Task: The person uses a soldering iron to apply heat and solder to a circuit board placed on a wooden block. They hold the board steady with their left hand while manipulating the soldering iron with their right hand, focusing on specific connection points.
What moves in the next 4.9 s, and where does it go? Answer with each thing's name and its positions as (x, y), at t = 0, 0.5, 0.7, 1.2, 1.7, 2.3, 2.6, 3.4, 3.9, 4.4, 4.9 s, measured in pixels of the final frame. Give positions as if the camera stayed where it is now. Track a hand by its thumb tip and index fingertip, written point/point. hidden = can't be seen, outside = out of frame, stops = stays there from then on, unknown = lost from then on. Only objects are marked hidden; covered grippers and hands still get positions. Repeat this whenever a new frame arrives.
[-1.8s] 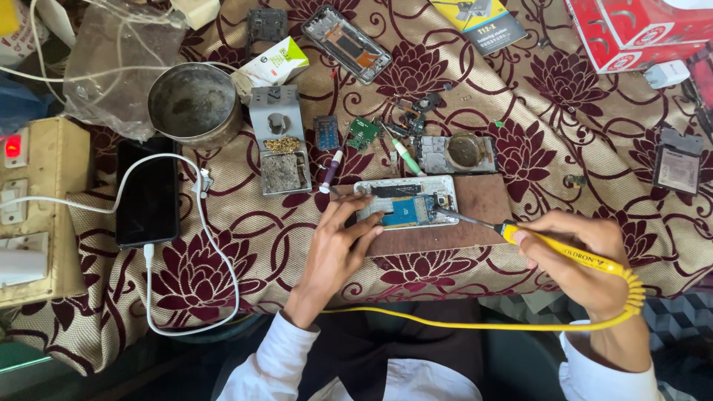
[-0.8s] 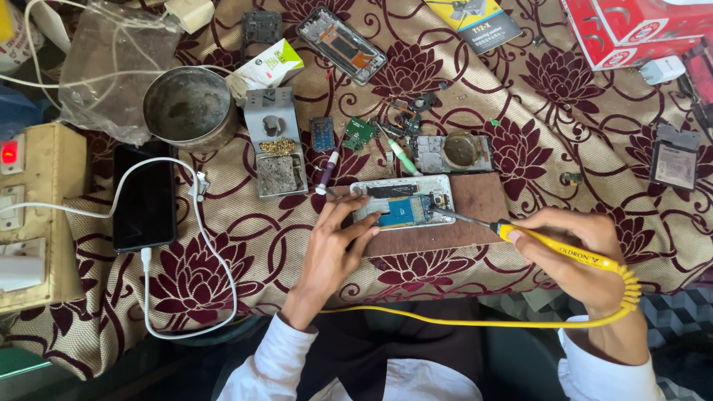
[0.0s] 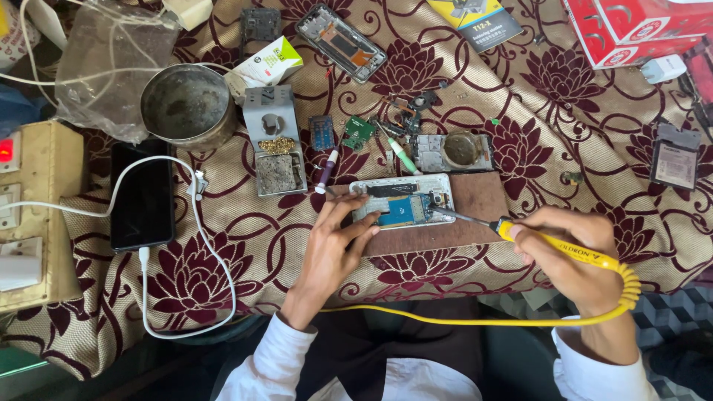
right hand: (516, 232)/(514, 237) (519, 232)/(517, 221) (528, 235)/(527, 217) (523, 231)/(520, 219) (528, 225)/(520, 231) (519, 233)/(516, 227) (531, 220)/(520, 232) (516, 236)/(511, 222) (522, 224)/(515, 227) (520, 226)/(514, 231) (510, 236)/(506, 227)

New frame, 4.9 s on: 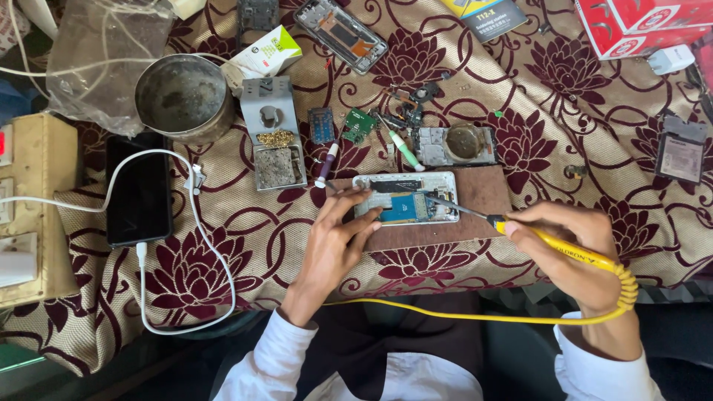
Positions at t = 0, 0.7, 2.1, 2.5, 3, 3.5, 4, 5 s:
left hand: (378, 228)/(381, 210) (377, 229)/(380, 211) (376, 225)/(378, 205) (388, 264)/(417, 253) (372, 231)/(372, 215) (367, 231)/(374, 215) (372, 229)/(374, 208) (374, 227)/(374, 206)

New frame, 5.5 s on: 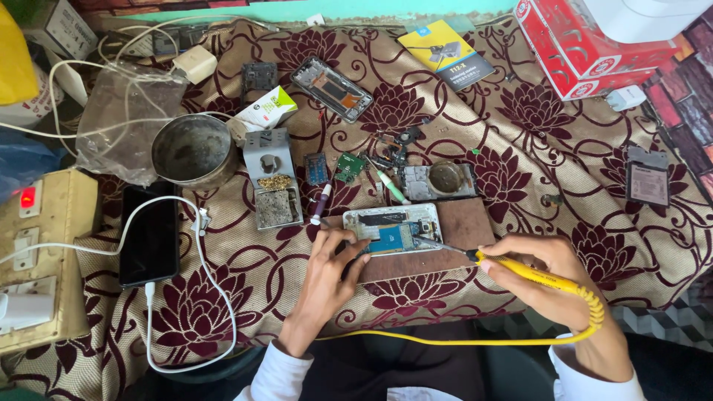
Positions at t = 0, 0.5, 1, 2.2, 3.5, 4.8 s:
yellow soldering iron: (501, 264) (503, 251) (501, 257) (501, 251) stops
right hand: (488, 269)/(483, 254) (493, 246)/(493, 260) (487, 260)/(480, 249) (490, 251)/(486, 249) (490, 254)/(483, 243) (489, 244)/(486, 247)

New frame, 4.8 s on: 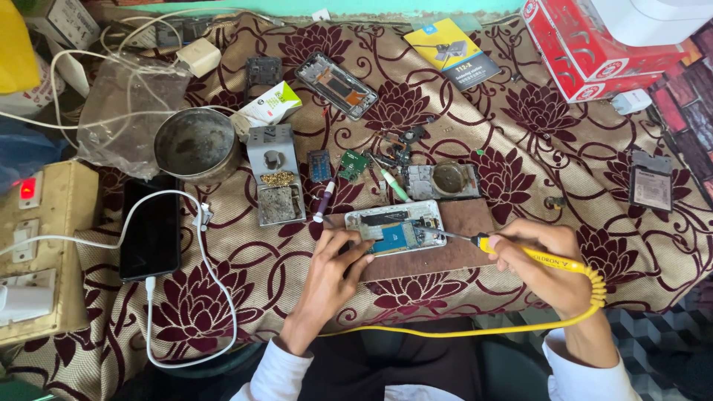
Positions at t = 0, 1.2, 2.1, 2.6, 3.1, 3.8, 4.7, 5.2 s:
right hand: (495, 245)/(491, 248) (507, 235)/(497, 248) (505, 245)/(498, 255) (498, 255)/(495, 258) (497, 247)/(498, 257) (497, 248)/(497, 257) (508, 241)/(499, 251) (496, 256)/(491, 251)

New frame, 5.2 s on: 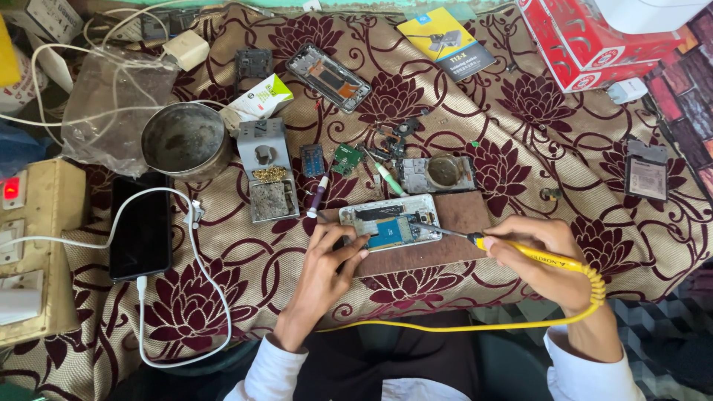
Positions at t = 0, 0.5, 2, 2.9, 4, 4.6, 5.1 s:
yellow soldering iron: (501, 248) (497, 241) (501, 266) (507, 261) (513, 245) (511, 248) (514, 241)
right hand: (492, 247)/(486, 242) (489, 235)/(487, 246) (495, 265)/(491, 264) (497, 257)/(496, 263) (507, 242)/(502, 252) (500, 245)/(496, 252) (509, 231)/(501, 245)

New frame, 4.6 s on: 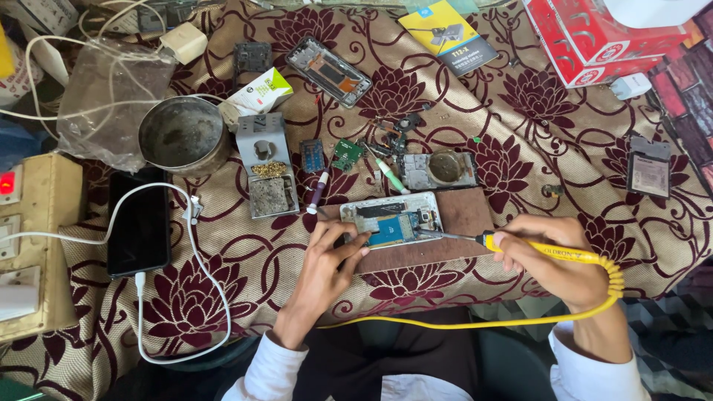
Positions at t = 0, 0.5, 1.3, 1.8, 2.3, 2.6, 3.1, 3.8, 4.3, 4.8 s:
yellow soldering iron: (511, 245) (514, 238) (504, 246) (501, 235) (500, 240) (500, 241) (494, 243) (496, 238) (477, 210) (474, 199)
right hand: (500, 242)/(496, 249) (509, 228)/(501, 242) (494, 248)/(487, 238) (497, 231)/(490, 241) (488, 236)/(487, 245) (489, 238)/(485, 241) (485, 240)/(481, 242) (486, 231)/(482, 240) (459, 211)/(475, 215) (463, 208)/(464, 202)

